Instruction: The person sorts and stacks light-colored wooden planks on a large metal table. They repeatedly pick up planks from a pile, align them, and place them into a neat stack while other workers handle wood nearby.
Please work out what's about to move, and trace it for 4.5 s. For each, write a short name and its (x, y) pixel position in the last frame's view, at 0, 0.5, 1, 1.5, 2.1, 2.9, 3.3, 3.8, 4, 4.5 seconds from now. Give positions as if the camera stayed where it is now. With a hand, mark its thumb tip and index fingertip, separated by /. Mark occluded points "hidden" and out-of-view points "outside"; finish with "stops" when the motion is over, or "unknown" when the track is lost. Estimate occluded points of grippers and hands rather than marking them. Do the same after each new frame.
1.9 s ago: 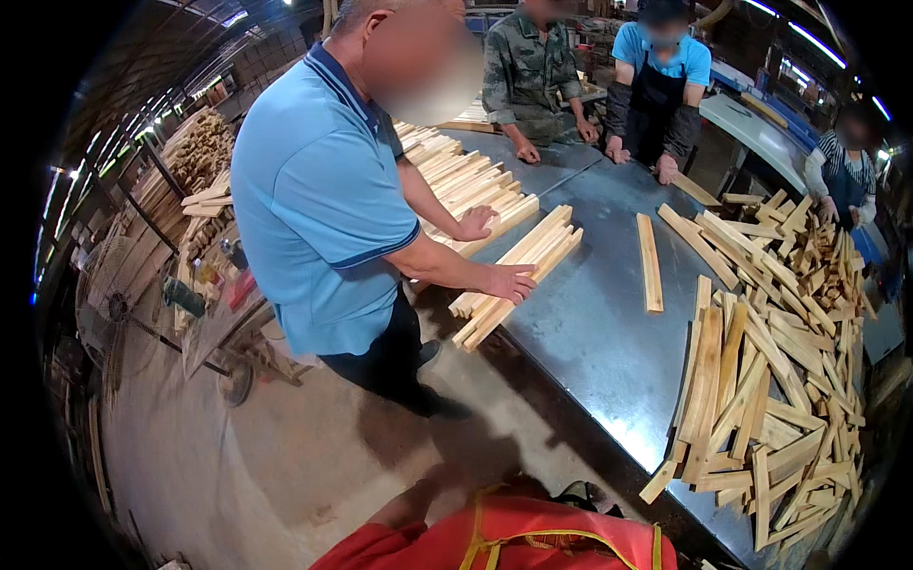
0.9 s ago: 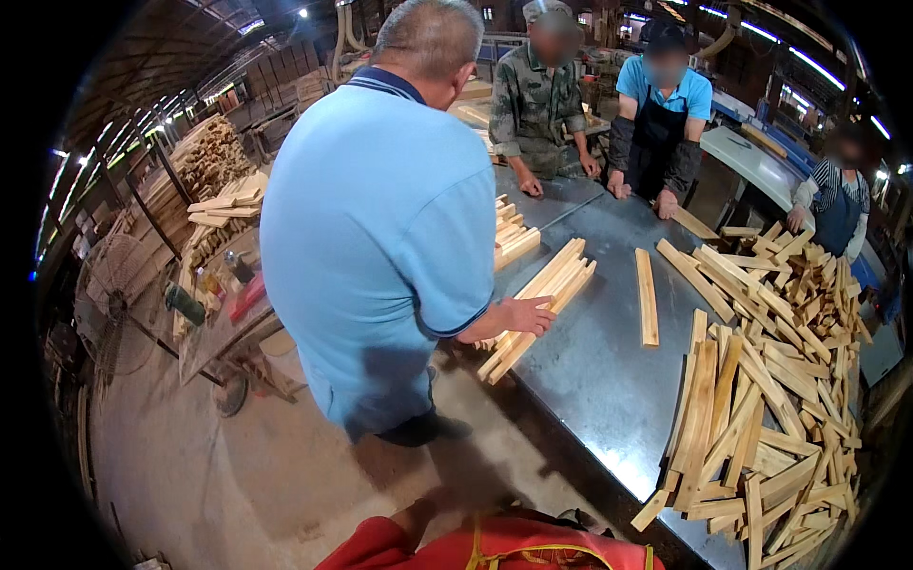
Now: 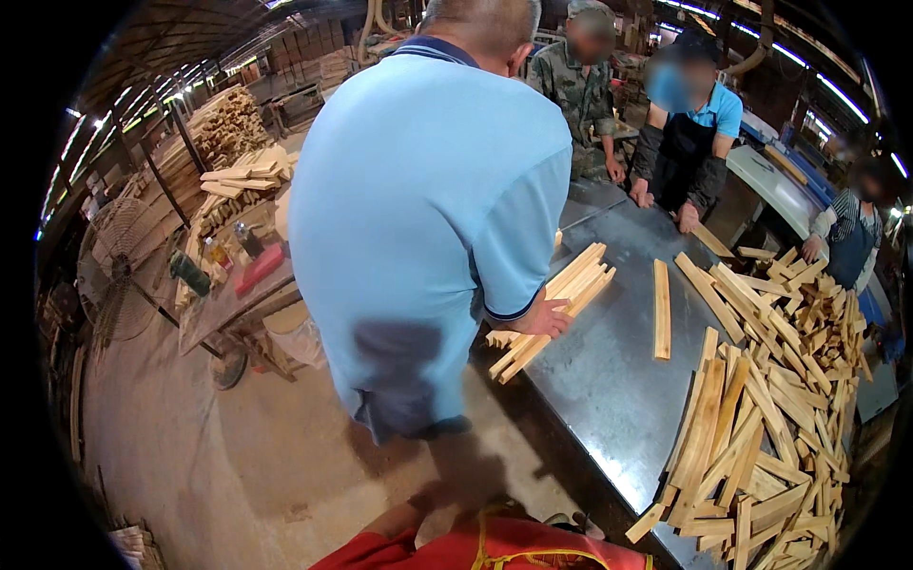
light wooden plank: (728, 410) (728, 410) (728, 410) (728, 410) (728, 410) (709, 393) (634, 402) (609, 364) (608, 354) (605, 353)
left hand: (449, 501)/(446, 493) (447, 503)/(442, 504) (449, 503)/(446, 502) (441, 508)/(438, 507) (464, 498)/(463, 495) (592, 494)/(590, 489) (605, 446)/(605, 448) (569, 420)/(560, 405) (568, 405)/(563, 383) (560, 399)/(556, 397)
right hand: (563, 513)/(569, 506) (560, 511)/(567, 504) (563, 513)/(570, 505) (555, 526)/(564, 514) (683, 461)/(693, 455) (676, 443)/(689, 422) (627, 452)/(635, 444) (634, 458)/(658, 439) (638, 429)/(663, 410) (632, 427)/(659, 412)

